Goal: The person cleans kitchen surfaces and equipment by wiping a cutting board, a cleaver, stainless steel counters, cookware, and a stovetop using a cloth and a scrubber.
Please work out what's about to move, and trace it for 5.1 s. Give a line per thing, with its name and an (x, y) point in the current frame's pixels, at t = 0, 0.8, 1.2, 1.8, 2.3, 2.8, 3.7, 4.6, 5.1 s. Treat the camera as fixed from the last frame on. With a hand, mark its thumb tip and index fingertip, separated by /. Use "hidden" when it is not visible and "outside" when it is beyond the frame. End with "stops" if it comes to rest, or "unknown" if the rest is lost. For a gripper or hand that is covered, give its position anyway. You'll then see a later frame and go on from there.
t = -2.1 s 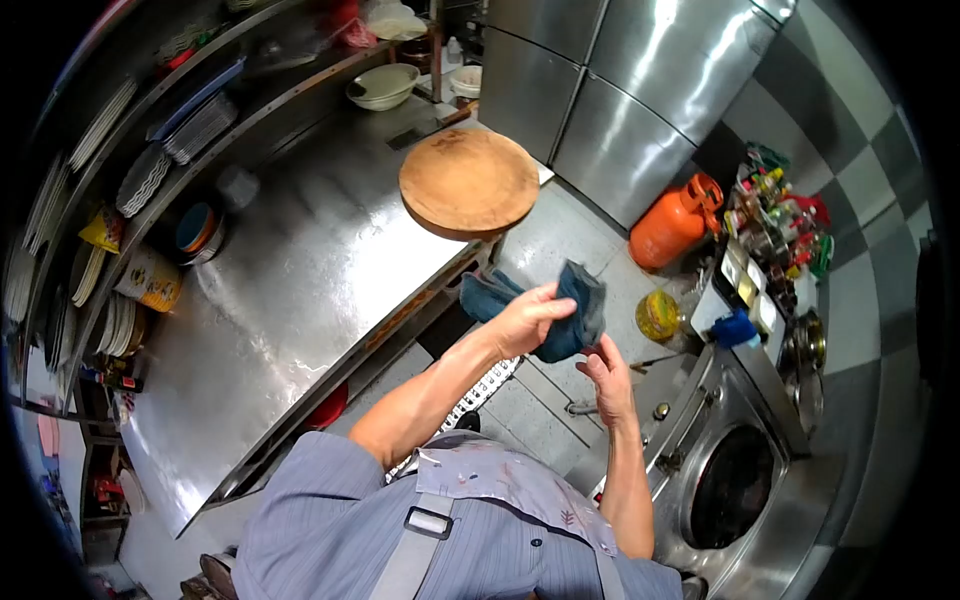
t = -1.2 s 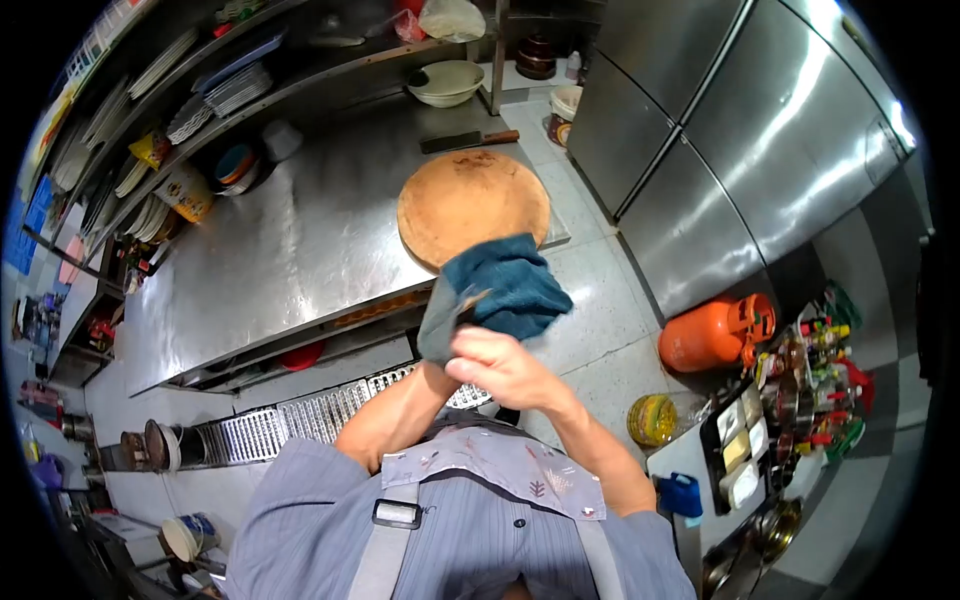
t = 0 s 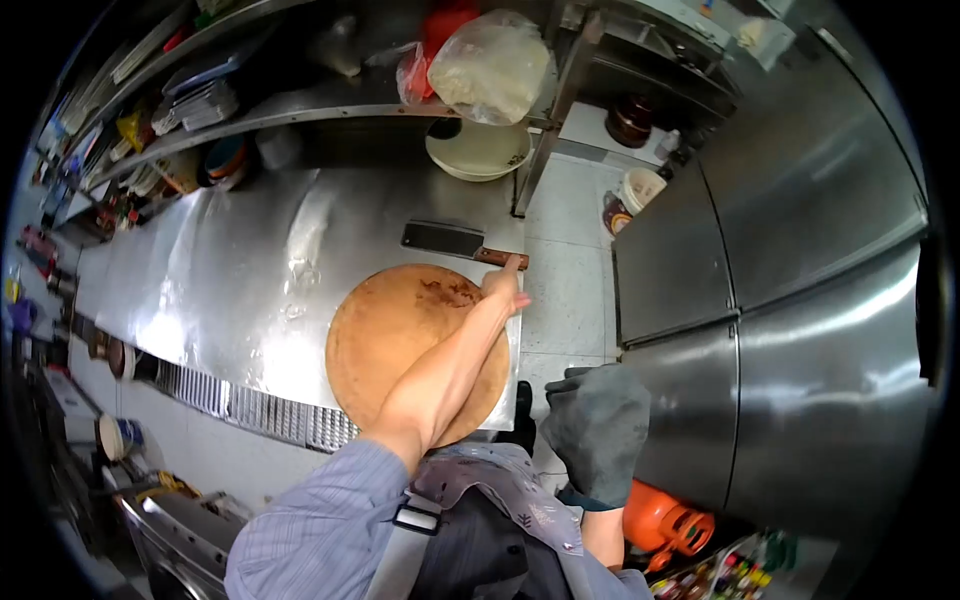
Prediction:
dark teal cloth: (597, 427) (662, 300) (537, 288) (558, 278) (509, 364) (490, 334) (426, 299) (438, 235) (513, 359)
cleaver with wooden handle: (454, 242) (488, 240) (527, 207) (508, 322) (500, 313) (299, 394) (317, 402) (321, 391) (323, 389)
left hand: (519, 254)/(515, 275) (517, 266)/(510, 269) (537, 321)/(522, 304) (508, 393)/(495, 394) (484, 350)/(501, 366) (318, 430)/(333, 429) (366, 419)/(362, 431) (370, 401)/(366, 411) (371, 404)/(366, 412)
right hand: (609, 397)/(601, 380) (655, 275)/(645, 260) (520, 334)/(509, 320) (516, 263)/(510, 237) (490, 360)/(486, 332) (477, 356)/(465, 340) (406, 285)/(396, 274) (441, 230)/(437, 218) (510, 365)/(507, 344)

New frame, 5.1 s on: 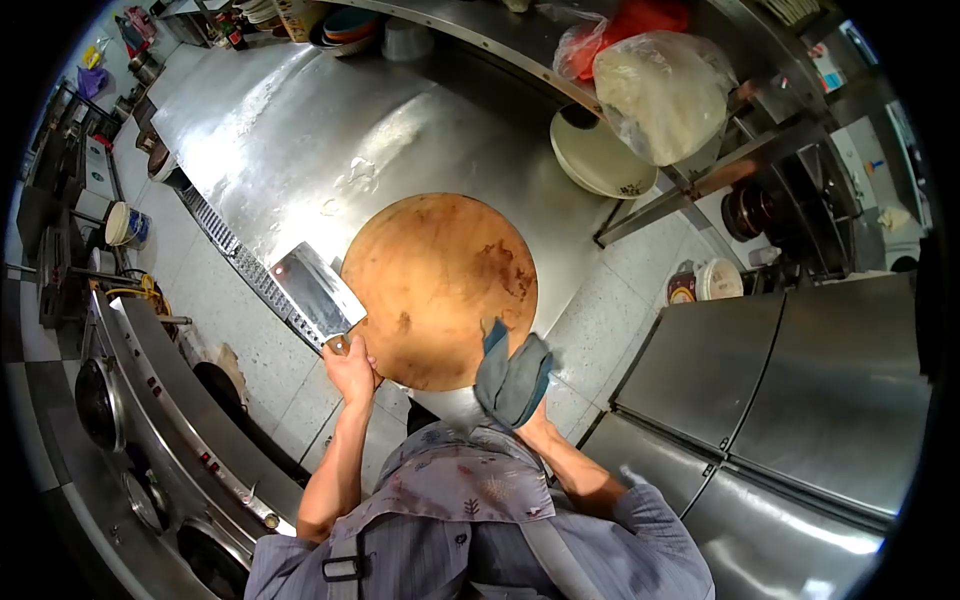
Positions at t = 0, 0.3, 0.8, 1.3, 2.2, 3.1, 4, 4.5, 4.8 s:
dark teal cloth: (511, 375) (559, 334) (550, 230) (460, 163) (360, 179) stops
cleaver with wooden handle: (319, 295) (327, 291) (319, 301) (323, 301) (307, 331) (282, 234) (344, 307) (386, 269) (455, 223)
round wooden cutting board: (439, 291) (439, 291) (439, 291) (439, 291) (433, 295) (494, 180) (534, 150) stops
left hand: (356, 337)/(347, 341) (354, 337)/(345, 343) (353, 335)/(344, 341) (351, 335)/(345, 342) (332, 353)/(325, 351) (300, 324)/(299, 318) (347, 365)/(344, 371) (384, 328)/(410, 319) (421, 332)/(436, 323)
right hand: (506, 378)/(515, 358) (534, 313)/(533, 295) (553, 265)/(546, 256) (427, 165)/(423, 158) (499, 298)/(521, 273) (545, 219)/(570, 161) (604, 169)/(643, 131) (394, 375)/(404, 358) (499, 264)/(500, 248)

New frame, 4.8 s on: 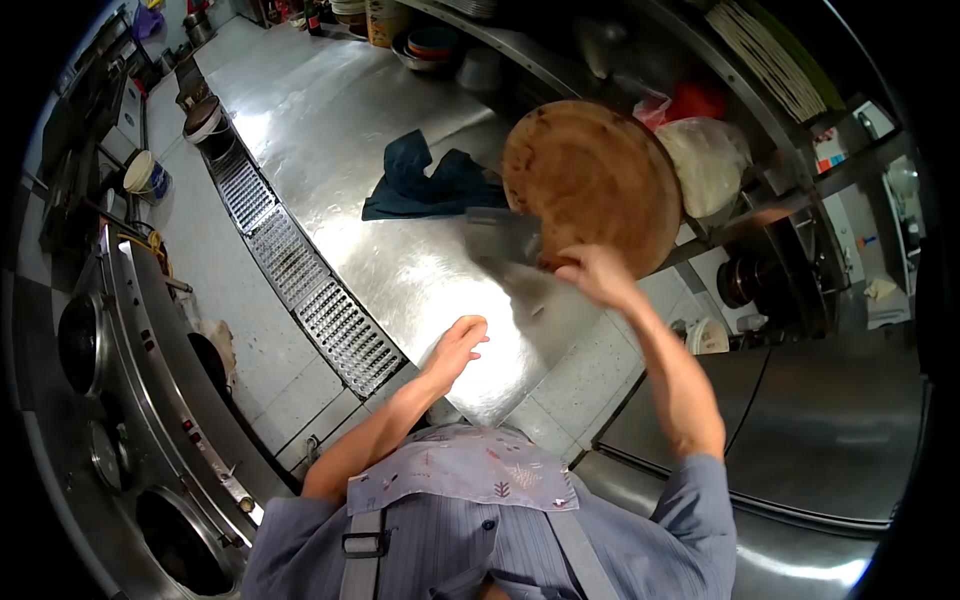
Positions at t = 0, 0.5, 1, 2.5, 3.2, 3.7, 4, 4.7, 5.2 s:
dark teal cloth: (430, 183) (430, 183) (430, 183) (513, 329) (471, 361) (542, 332) (477, 353) (339, 209) (447, 167)
cleaver with wooden handle: (510, 240) (550, 219) (544, 218) (552, 216) stops
left hand: (482, 322)/(489, 320) (411, 344)/(409, 342) (417, 262)/(404, 234) (509, 362)/(509, 334) (463, 394)/(463, 392) (399, 383)/(401, 382) (303, 361)/(310, 365) (233, 268)/(240, 269) (276, 171)/(281, 176)
right hand: (563, 273)/(562, 262) (589, 204)/(588, 198) (579, 219)/(571, 196) (525, 338)/(530, 304) (486, 381)/(469, 361) (533, 366)/(537, 335) (427, 379)/(446, 350) (288, 207)/(297, 179) (424, 150)/(438, 131)

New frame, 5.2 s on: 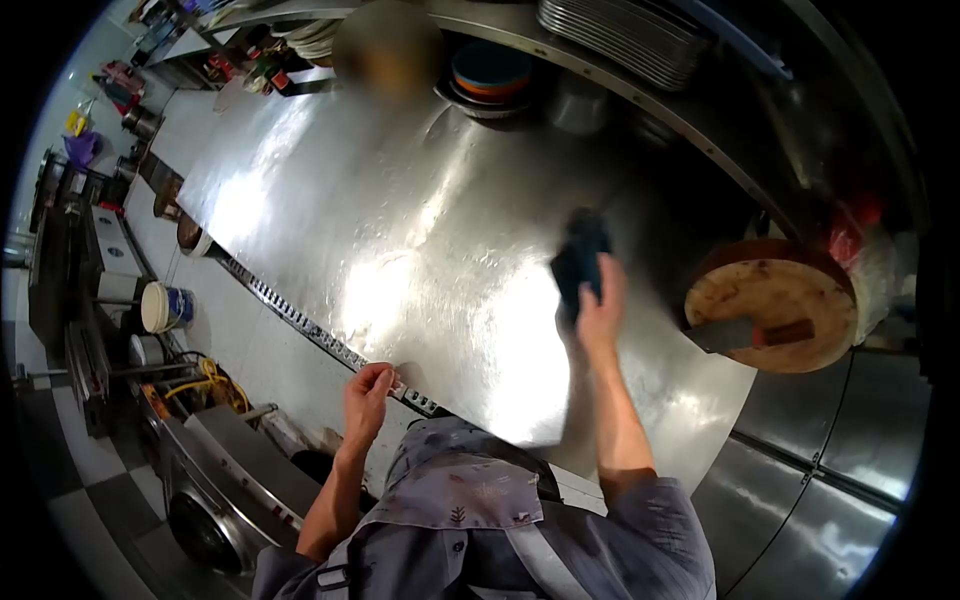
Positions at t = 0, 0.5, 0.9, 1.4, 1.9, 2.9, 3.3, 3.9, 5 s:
dark teal cloth: (582, 258) (419, 223) (688, 221) (630, 198) (561, 177) (332, 125) (313, 164) (302, 276) (329, 347)
left hand: (388, 371)/(394, 370) (408, 262)/(415, 257) (381, 253)/(387, 258) (389, 273)/(395, 276) (433, 301)/(438, 299) (270, 270)/(276, 269) (271, 274)/(280, 272) (273, 317)/(280, 313) (309, 327)/(317, 322)
right hand: (587, 287)/(601, 257) (424, 269)/(413, 243) (676, 216)/(703, 209) (622, 159)/(625, 139) (548, 204)/(577, 174) (324, 145)/(331, 128) (329, 175)/(321, 162) (308, 301)/(298, 279) (341, 353)/(333, 338)

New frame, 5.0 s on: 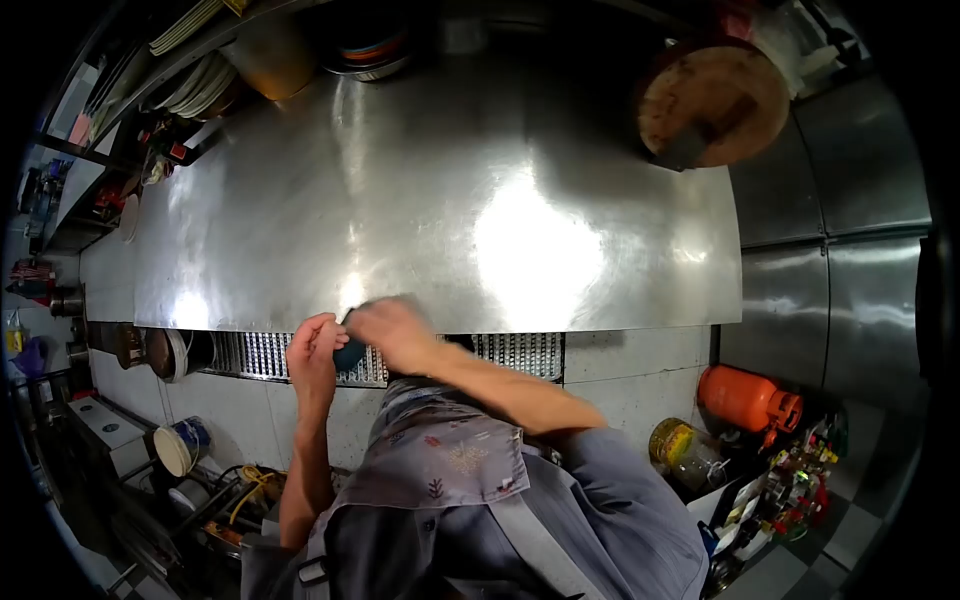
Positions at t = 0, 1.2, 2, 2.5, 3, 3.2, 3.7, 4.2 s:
dark teal cloth: (357, 339) (227, 282) (299, 125) (173, 260) (280, 217) (280, 184) (167, 192) (133, 352)
dark glass bottle with red label: (173, 148) (173, 148) (173, 148) (173, 148) (178, 133) (184, 127) stops
left hand: (329, 324)/(334, 316) (233, 378)/(236, 371) (180, 323)/(185, 321) (150, 231)/(148, 222) (178, 141)/(178, 142) (181, 133)/(178, 134) (126, 287)/(127, 284) (110, 338)/(111, 336)
right hand: (372, 338)/(356, 327) (237, 311)/(228, 297) (294, 142)/(300, 119) (185, 275)/(170, 263) (282, 245)/(282, 217) (279, 208)/(283, 181) (172, 210)/(166, 193) (137, 342)/(127, 342)

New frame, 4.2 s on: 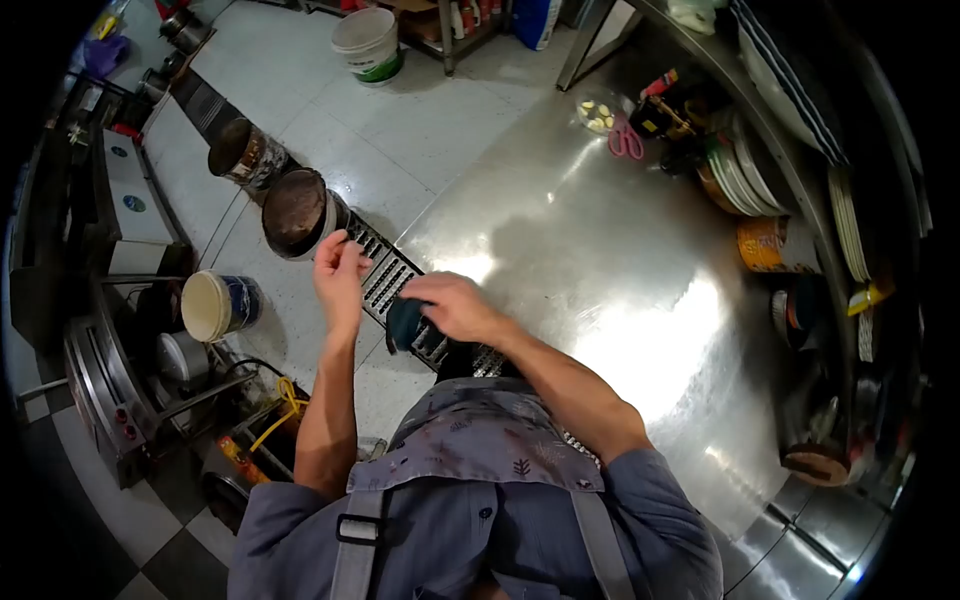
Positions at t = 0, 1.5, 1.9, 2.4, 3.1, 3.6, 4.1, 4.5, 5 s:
dark teal cloth: (411, 321) (704, 466) (645, 355) (703, 473) (674, 450) (565, 340) (432, 246) (364, 139) (398, 37)
left hand: (356, 244)/(349, 232) (569, 372)/(571, 367) (576, 392)/(577, 384) (638, 418)/(638, 411) (581, 403)/(581, 396) (381, 373)/(385, 368) (351, 303)/(356, 305) (323, 145)/(330, 145) (388, 16)/(395, 33)
right hand: (429, 312)/(408, 294) (707, 473)/(719, 463) (637, 371)/(639, 361) (700, 486)/(708, 476) (664, 457)/(683, 446) (545, 362)/(561, 337) (430, 278)/(431, 243) (374, 130)/(374, 128) (417, 28)/(416, 33)

